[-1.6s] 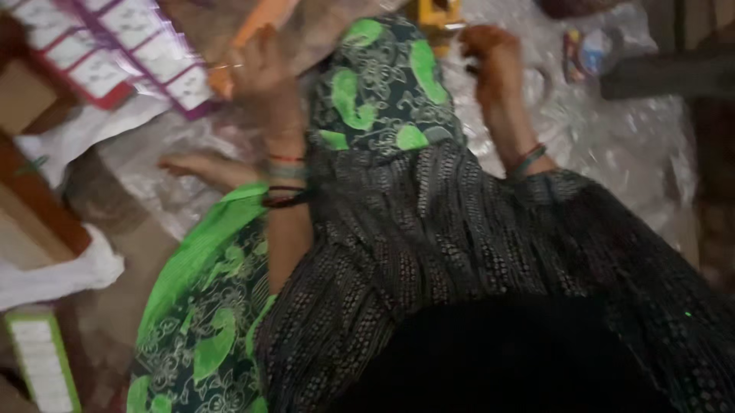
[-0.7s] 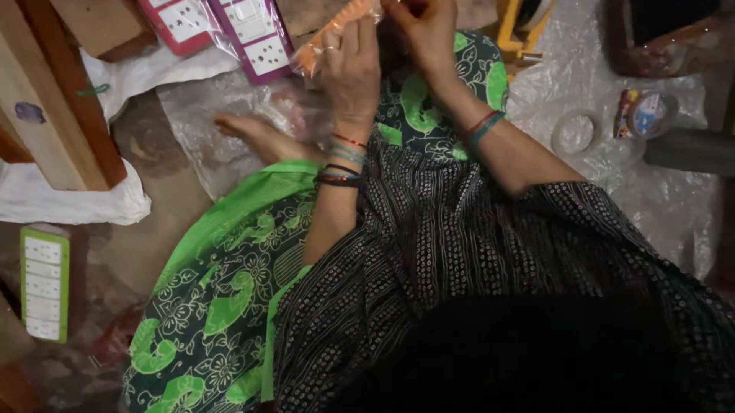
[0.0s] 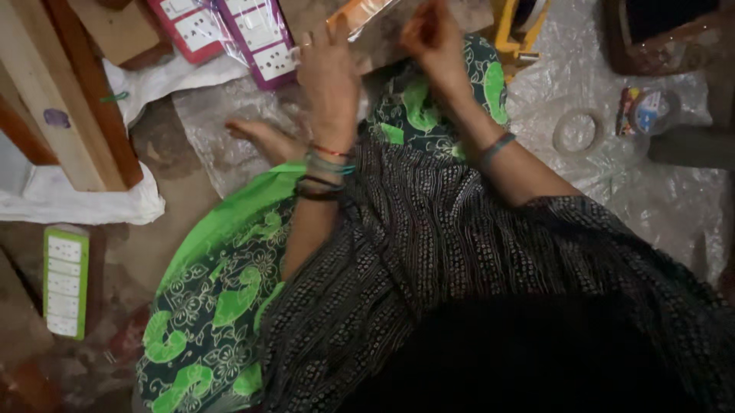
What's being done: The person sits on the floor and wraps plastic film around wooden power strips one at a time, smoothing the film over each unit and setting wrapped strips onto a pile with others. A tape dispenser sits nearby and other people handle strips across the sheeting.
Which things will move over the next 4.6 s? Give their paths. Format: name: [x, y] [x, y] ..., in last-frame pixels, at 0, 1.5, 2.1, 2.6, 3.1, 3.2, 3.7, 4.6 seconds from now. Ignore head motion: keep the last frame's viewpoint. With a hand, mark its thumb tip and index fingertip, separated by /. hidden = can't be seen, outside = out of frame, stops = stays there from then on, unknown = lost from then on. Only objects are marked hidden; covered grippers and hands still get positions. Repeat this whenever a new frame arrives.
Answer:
orange wooden power strip in clear film: [365, 9] outside outside [326, 7] [343, 16] outside outside [332, 28]
yellow tape dispenser: [520, 25] [520, 25] [546, 30] [539, 19] [530, 2] outside stops
left hand: [348, 55]/[340, 11] [340, 18]/outside [312, 37]/[312, 17] [301, 59]/[300, 33] [312, 58]/[297, 30] [332, 36]/[316, 4] [338, 24]/outside [342, 39]/[333, 8]
right hand: [398, 23]/[410, 10] outside [489, 42]/[525, 25] unknown

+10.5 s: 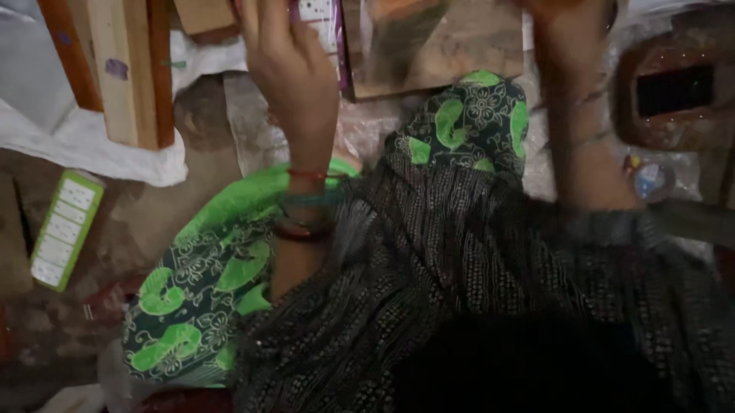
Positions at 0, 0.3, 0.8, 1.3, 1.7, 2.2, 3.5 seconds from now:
orange wooden power strip in clear film: [408, 14] [396, 21] [394, 25] [418, 22] [417, 11] [404, 6] [405, 5]
left hand: [309, 26]/[296, 9] [400, 76]/[350, 28] [407, 79]/[360, 38] [404, 37]/[404, 2] [412, 16]/[410, 3] outside outside
right hand: [509, 9]/outside [403, 63]/outside [423, 46]/[423, 6] [434, 40]/[431, 14] [433, 19]/[432, 5] outside outside

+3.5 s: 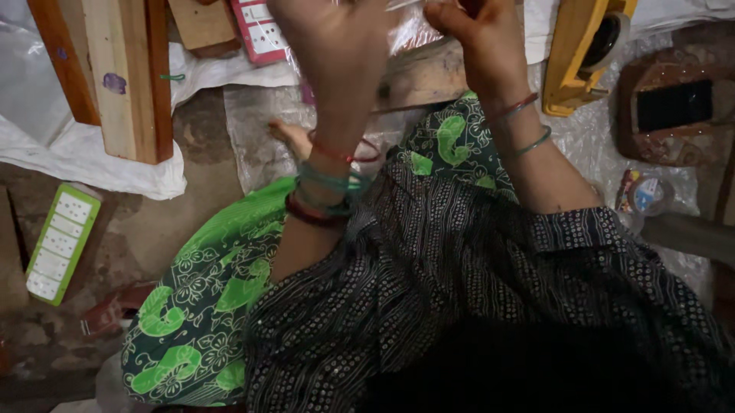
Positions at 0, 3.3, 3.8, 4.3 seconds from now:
orange wooden power strip in clear film: [408, 21] [358, 16] [411, 41] [425, 47]
left hand: outside [347, 46]/[342, 34] [414, 50]/[405, 35] [418, 54]/[417, 28]
right hand: [432, 10]/[439, 0] [570, 119]/[569, 125] [506, 43]/[503, 48] [436, 44]/[455, 42]

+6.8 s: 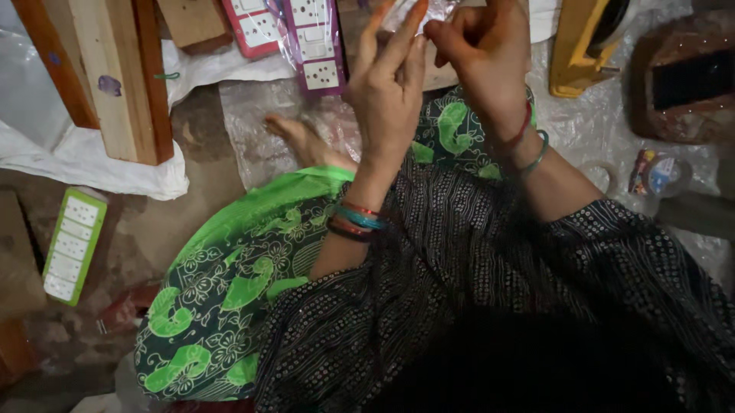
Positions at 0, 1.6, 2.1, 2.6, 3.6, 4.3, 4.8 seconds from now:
orange wooden power strip in clear film: [423, 16] [424, 46] [429, 51] [426, 51] [445, 6] [444, 12] [423, 33]
left hand: [416, 40]/[408, 7] [407, 72]/[404, 41] [405, 76]/[404, 44] [419, 63]/[412, 38] [399, 65]/[391, 22] [393, 66]/[397, 30] [407, 67]/[387, 29]

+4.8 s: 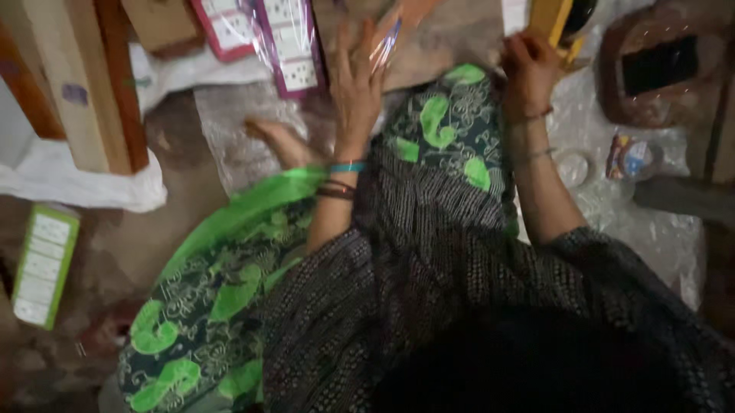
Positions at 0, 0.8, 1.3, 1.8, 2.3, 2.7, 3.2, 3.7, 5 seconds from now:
orange wooden power strip in clear film: [402, 21] outside [406, 15] stops
left hand: [387, 61]/[365, 22] [375, 64]/[374, 42] [327, 99]/[297, 69] [307, 134]/[258, 102] [268, 71]/[230, 44] [309, 129]/[269, 100] [306, 117]/[255, 88] [289, 110]/[252, 82] [289, 115]/[259, 93]
right hand: [510, 33]/[512, 32] [374, 54]/[391, 53] [379, 75]/[386, 68] [401, 62]/[403, 58] outside outside [578, 152]/[572, 109] [340, 149]/[347, 144] [420, 82]/[413, 70]

